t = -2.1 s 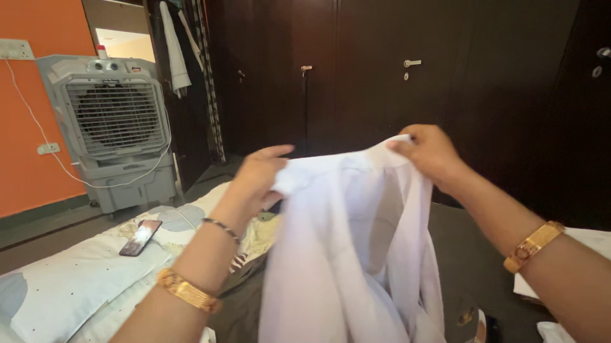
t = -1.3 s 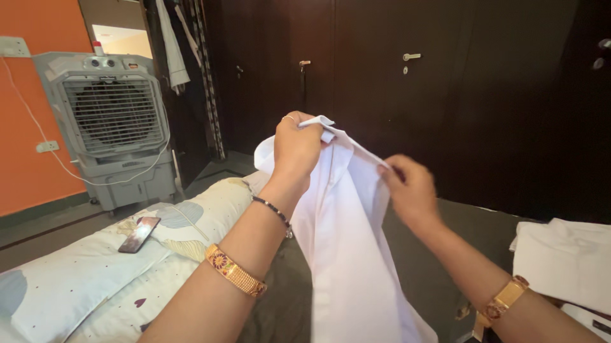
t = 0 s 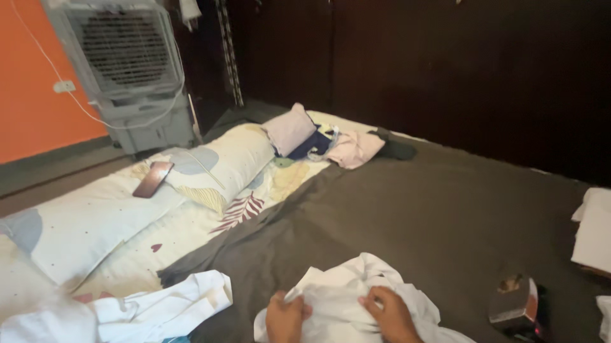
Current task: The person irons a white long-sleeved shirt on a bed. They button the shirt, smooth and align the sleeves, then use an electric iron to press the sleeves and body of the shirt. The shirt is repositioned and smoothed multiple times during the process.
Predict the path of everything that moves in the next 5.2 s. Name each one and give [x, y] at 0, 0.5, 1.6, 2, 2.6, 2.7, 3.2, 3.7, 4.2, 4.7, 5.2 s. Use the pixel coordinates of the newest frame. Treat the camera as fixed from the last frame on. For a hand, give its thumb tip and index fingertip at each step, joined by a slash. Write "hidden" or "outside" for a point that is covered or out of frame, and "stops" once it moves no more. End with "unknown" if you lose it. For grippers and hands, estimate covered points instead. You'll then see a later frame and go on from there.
white long-sleeved shirt: [348, 305] [360, 308] [354, 324] [352, 318] [349, 320] [350, 320] [353, 321] [351, 320] [358, 317] [346, 317] [355, 326]
left hand: [303, 293]/[294, 289] [331, 299]/[342, 283] [337, 307]/[335, 308] [337, 293]/[338, 293] [337, 303]/[345, 294] [338, 301]/[345, 295] [342, 312]/[352, 290] [347, 309]/[347, 297] [349, 307]/[350, 302] [287, 274]/[288, 267] [286, 282]/[287, 280]
right hand: [361, 300]/[372, 304] [346, 309]/[356, 312] [350, 321]/[350, 313] [346, 335]/[342, 325] [353, 324]/[352, 315] [353, 325]/[352, 316] [353, 319]/[354, 297] [359, 317]/[359, 311] [356, 311]/[356, 309] [363, 334]/[361, 303] outside/[371, 317]

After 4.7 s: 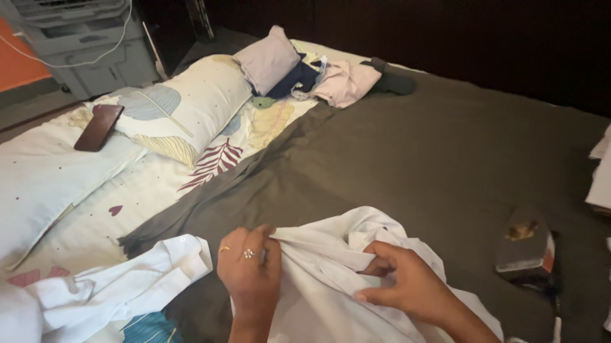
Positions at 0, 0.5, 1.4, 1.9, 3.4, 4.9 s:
white long-sleeved shirt: [344, 281] [354, 288] [349, 289] [356, 280] [355, 278] [364, 282]
left hand: [268, 237]/[269, 229] [269, 245]/[269, 243] [274, 278]/[277, 260] [356, 287]/[348, 274] [345, 268]/[342, 258] [362, 285]/[365, 277]
right hand: [362, 297]/[359, 262] [364, 310]/[370, 274] [379, 304]/[375, 277] [379, 302]/[373, 295] [362, 299]/[360, 285] [370, 289]/[374, 277]

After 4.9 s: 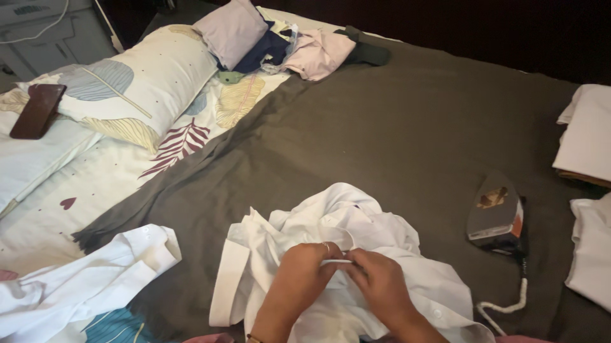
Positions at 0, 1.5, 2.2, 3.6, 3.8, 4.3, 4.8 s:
white long-sleeved shirt: [339, 262] [300, 225] [294, 256] [301, 259] stops
left hand: [336, 266]/[340, 258] [126, 177]/[121, 160] [343, 265]/[349, 252] [353, 251]/[351, 247] stops
right hand: [345, 268]/[350, 257] [447, 114]/[450, 92] [395, 258]/[395, 257] [367, 274]/[366, 267] [365, 268]/[365, 261] [367, 263]/[366, 254] [368, 267]/[367, 256]

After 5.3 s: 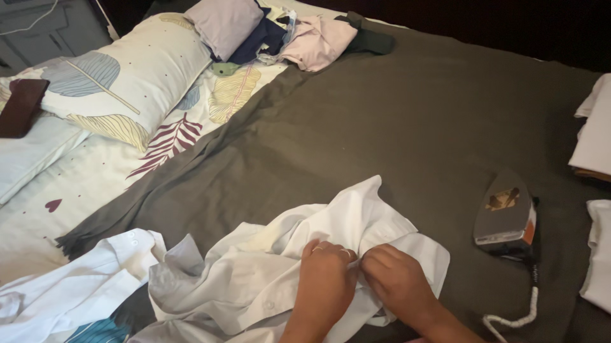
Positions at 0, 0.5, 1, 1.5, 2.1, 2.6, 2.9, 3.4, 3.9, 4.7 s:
left hand: [352, 270]/[357, 261] [358, 261]/[363, 257] [364, 258]/[360, 253] [336, 251]/[336, 238] [308, 250]/[313, 243] [333, 256]/[344, 241] [331, 262]/[343, 253] [360, 256]/[363, 247] [356, 248]/[352, 247] [355, 250]/[353, 248]
right hand: [368, 277]/[371, 270] [367, 264]/[371, 252] [375, 260]/[371, 248] [358, 272]/[357, 252] [400, 248]/[395, 242] [391, 263]/[375, 249] [398, 252]/[393, 237] [367, 270]/[370, 264] [365, 274]/[364, 266] [367, 264]/[369, 256]

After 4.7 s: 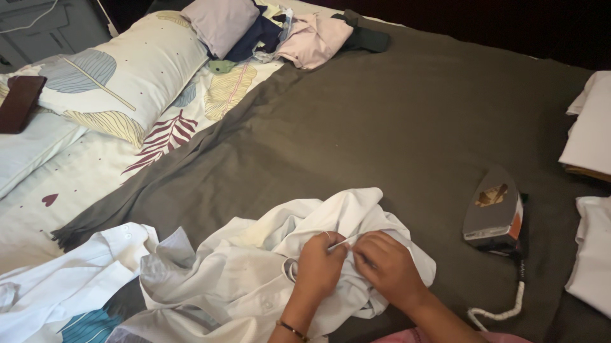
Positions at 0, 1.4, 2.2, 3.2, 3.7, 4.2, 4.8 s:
white long-sleeved shirt: [282, 265] [275, 268] [315, 237] [321, 225] [299, 221] [135, 95] [204, 169]
left hand: [345, 244]/[343, 243] [337, 227]/[335, 218] [257, 278]/[230, 261] [272, 227]/[269, 222] [156, 133]/[157, 114] outside [64, 50]/[64, 39]
right hand: [356, 258]/[358, 249] [361, 243]/[361, 228] [327, 315]/[323, 296] [384, 216]/[378, 212] [404, 246]/[391, 221] outside [441, 65]/[425, 60]

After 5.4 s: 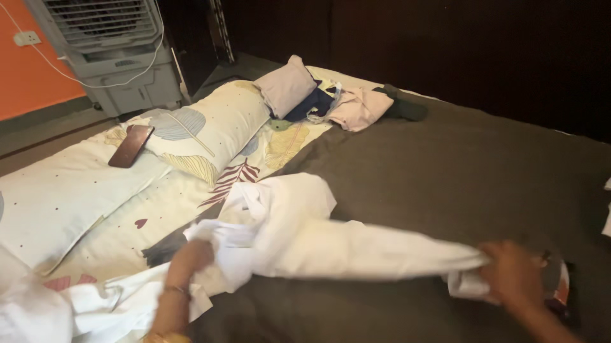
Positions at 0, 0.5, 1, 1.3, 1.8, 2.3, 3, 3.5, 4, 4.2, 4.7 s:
white long-sleeved shirt: [291, 233] [296, 240] [292, 238] [293, 235] [291, 233] [287, 230] [313, 202] [301, 214] [289, 237] [291, 232] [276, 167]
left hand: [207, 248]/[208, 246] [305, 262]/[313, 256] [300, 259]/[303, 261] [300, 253]/[301, 250] [307, 236]/[307, 230] [311, 237]/[315, 234] [263, 142]/[263, 136] [253, 181]/[258, 188] [277, 245]/[273, 245] [304, 247]/[303, 246] [277, 160]/[275, 149]
right hand: [482, 269]/[481, 247] [478, 293]/[464, 278] [461, 290]/[453, 280] [431, 289]/[430, 280] [426, 275]/[427, 267] [465, 222]/[460, 219] [477, 176]/[474, 168] [502, 214]/[495, 201] [508, 262]/[496, 253] [565, 261]/[548, 245] [474, 236]/[463, 229]

